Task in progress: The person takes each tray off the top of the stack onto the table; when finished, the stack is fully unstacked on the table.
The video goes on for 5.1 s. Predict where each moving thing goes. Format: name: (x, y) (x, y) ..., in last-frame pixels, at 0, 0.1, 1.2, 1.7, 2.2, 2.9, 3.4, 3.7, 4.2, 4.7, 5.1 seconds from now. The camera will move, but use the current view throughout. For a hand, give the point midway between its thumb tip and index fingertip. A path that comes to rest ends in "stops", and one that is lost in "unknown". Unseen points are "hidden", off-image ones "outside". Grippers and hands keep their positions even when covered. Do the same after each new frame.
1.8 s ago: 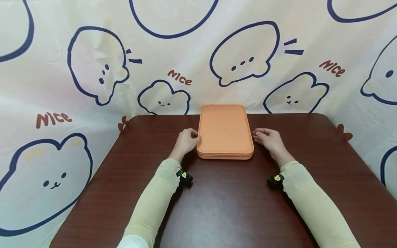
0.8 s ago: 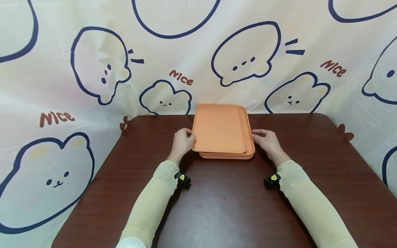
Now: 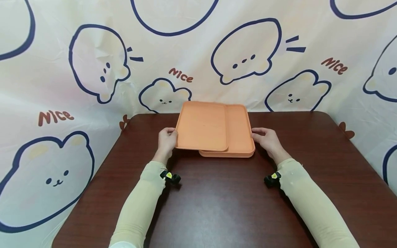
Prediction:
orange plastic tray: (202, 126) (200, 126) (170, 128) (157, 132) (155, 132) stops
orange plastic tray: (234, 129) (234, 129) (234, 129) (234, 129) (234, 129) (234, 129) (234, 129) (234, 129) (227, 132) (223, 131) (211, 132)
orange plastic tray: hidden hidden hidden hidden hidden hidden hidden hidden hidden (222, 157) (212, 157)
left hand: (172, 130) (169, 130) (139, 135) (126, 138) (124, 138) (138, 127) (179, 128) (192, 132) (196, 135) (192, 135) (182, 136)
right hand: (247, 132) (247, 131) (247, 131) (248, 132) (248, 132) (250, 133) (252, 133) (250, 134) (247, 137) (242, 136) (232, 136)

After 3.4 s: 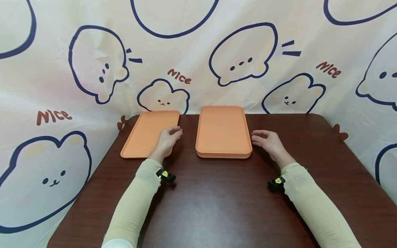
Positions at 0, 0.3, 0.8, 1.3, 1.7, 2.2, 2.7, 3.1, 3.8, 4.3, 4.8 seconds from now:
orange plastic tray: (223, 130) (223, 130) (224, 130) (220, 129) (210, 130) (201, 130) (197, 130) (197, 130) (199, 132) (207, 135) (221, 131)
orange plastic tray: hidden hidden hidden (219, 158) (209, 157) (200, 158) hidden hidden hidden hidden hidden
left hand: (177, 129) (190, 133) (194, 136) (190, 136) (180, 137) (171, 135) stops
right hand: (249, 134) (247, 135) (244, 138) (239, 137) (229, 137) (221, 137) (216, 137) (216, 137) (221, 137) (228, 136) (243, 133)

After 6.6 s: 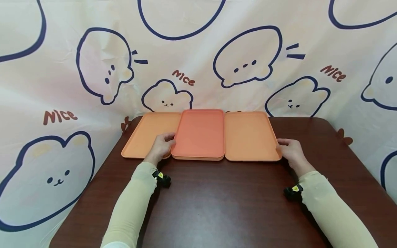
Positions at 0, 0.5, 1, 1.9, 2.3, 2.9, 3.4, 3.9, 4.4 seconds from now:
coral red plastic tray: (200, 133) (200, 133) (200, 133) (200, 133) (200, 134) (205, 133) (220, 131) (237, 129) (255, 130)
right hand: (273, 144) (274, 140) (253, 137) (219, 139) (219, 142) (226, 136) (241, 135) (259, 134) (280, 135)

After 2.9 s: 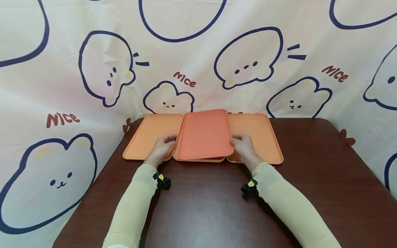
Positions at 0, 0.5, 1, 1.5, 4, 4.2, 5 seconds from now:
coral red plastic tray: (207, 134) (221, 132) (238, 130) (257, 131) hidden (305, 140) (305, 140)
right hand: (227, 137) (242, 136) (261, 134) (282, 136) unknown

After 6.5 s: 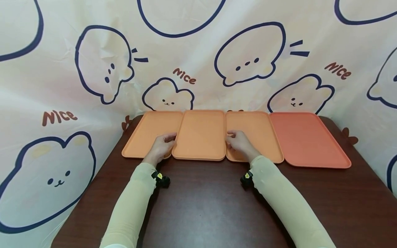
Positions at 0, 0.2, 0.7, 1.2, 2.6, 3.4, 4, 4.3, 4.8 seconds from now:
orange plastic tray: (201, 134) (201, 134) (201, 134) (201, 134) (215, 133) (221, 134) (226, 145) (229, 153) (231, 170)
right hand: (222, 133) (221, 132) (220, 130) (221, 133) (233, 125) (236, 117) (234, 122) (234, 126) (228, 139)

